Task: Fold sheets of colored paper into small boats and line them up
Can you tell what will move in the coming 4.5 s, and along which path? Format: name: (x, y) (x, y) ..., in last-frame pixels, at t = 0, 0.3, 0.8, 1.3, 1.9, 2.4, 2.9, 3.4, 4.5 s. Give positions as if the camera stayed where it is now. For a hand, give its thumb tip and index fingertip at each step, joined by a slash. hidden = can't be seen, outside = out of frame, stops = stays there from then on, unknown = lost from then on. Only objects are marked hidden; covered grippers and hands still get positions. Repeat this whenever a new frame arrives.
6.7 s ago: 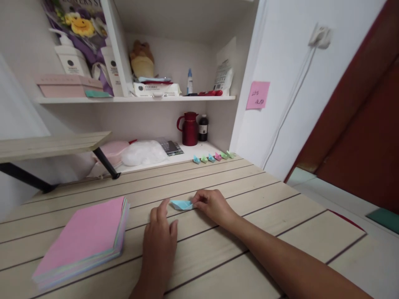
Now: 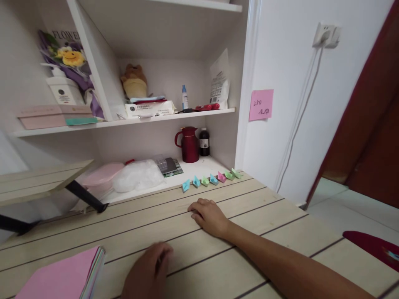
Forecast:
light blue paper boat: (186, 186) (186, 186) (187, 185) (186, 183) (187, 183) (181, 197) (199, 206) (199, 213) (189, 206)
left hand: (170, 240)/(173, 242) (173, 195)/(174, 185) (181, 191)/(187, 187) (183, 187)/(184, 191) (190, 186)/(186, 192) (180, 195)/(171, 210) (195, 210)/(193, 216) (188, 212)/(189, 200) (185, 214)/(187, 217)
right hand: (194, 215)/(190, 212) (194, 215)/(190, 212) (194, 213)/(190, 211) (194, 213)/(190, 211) (194, 212)/(191, 210) (200, 194)/(198, 185) (201, 196)/(199, 189) (202, 201)/(203, 199) (199, 216)/(191, 202)

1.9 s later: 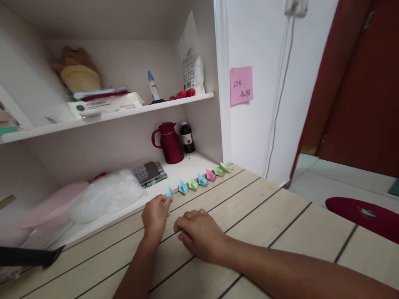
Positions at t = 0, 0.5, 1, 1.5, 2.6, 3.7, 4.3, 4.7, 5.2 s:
light blue paper boat: (169, 194) (159, 224) (186, 227) (187, 237) (174, 229) (170, 239) (174, 239) (172, 243) (170, 244)
left hand: (173, 198)/(170, 208) (153, 225)/(145, 249) (181, 236)/(179, 244) (173, 240)/(173, 221) (170, 240)/(173, 243) (160, 231)/(164, 235) (161, 229)/(166, 231) (159, 228)/(165, 227) (160, 229)/(161, 219)
right hand: (182, 234)/(177, 232) (184, 213)/(182, 198) (187, 212)/(184, 202) (190, 218)/(191, 214) (188, 240)/(175, 223) (183, 243)/(180, 244) (188, 247)/(174, 227) (188, 253)/(174, 235) (187, 244)/(177, 233)

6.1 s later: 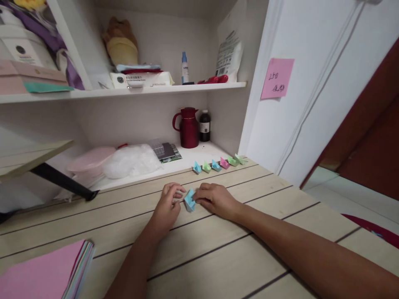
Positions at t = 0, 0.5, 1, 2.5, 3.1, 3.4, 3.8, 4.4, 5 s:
light blue paper boat: (190, 201) (192, 204) (193, 202) (192, 195) (192, 196) (192, 195) (191, 194) (196, 269) (196, 269)
left hand: (177, 202)/(186, 194) (184, 207)/(187, 204) (186, 209)/(189, 207) (175, 189)/(175, 193) (174, 190)/(175, 194) (175, 190)/(175, 194) (173, 192)/(174, 196) (163, 237)/(169, 232) (170, 239)/(173, 238)
right hand: (198, 202)/(192, 201) (198, 203)/(192, 202) (199, 200)/(194, 200) (199, 204)/(196, 201) (198, 208)/(197, 199) (194, 212)/(200, 202) (193, 206)/(196, 200) (209, 220)/(208, 216) (221, 297)/(201, 265)

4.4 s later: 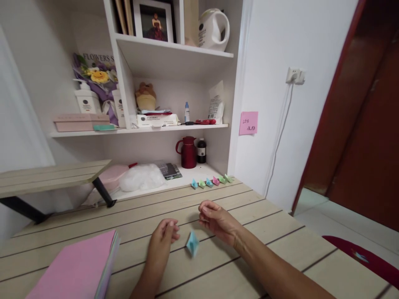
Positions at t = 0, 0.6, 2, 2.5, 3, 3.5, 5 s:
light blue paper boat: (193, 244) (193, 244) (190, 270) (193, 228) (199, 216) (192, 233) (194, 234)
left hand: (173, 221)/(175, 224) (177, 226)/(178, 228) (177, 230)/(179, 231) (177, 227)/(179, 231) (179, 225)/(182, 231) (177, 229)/(179, 223) (179, 231)/(178, 220)
right hand: (201, 208)/(201, 211) (207, 256)/(196, 241) outside/(195, 276) (198, 226)/(203, 228) (205, 213)/(210, 217) (201, 236)/(194, 244) (204, 247)/(201, 242)

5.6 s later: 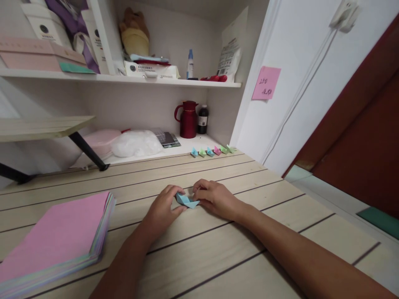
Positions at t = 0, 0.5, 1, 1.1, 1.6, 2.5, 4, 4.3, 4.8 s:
left hand: (182, 209)/(186, 198) (181, 207)/(181, 204) (172, 205)/(173, 207) (173, 205)/(174, 207) (176, 206)/(178, 209) (180, 204)/(180, 207) (176, 207)/(175, 199) (175, 206)/(173, 195) (172, 198)/(173, 178)
right hand: (199, 202)/(193, 204) (199, 206)/(193, 196) (200, 203)/(194, 199) (199, 203)/(192, 190) (199, 197)/(191, 193) (195, 198)/(191, 200) (200, 199)/(191, 186) (199, 197)/(191, 183) (198, 207)/(193, 197)

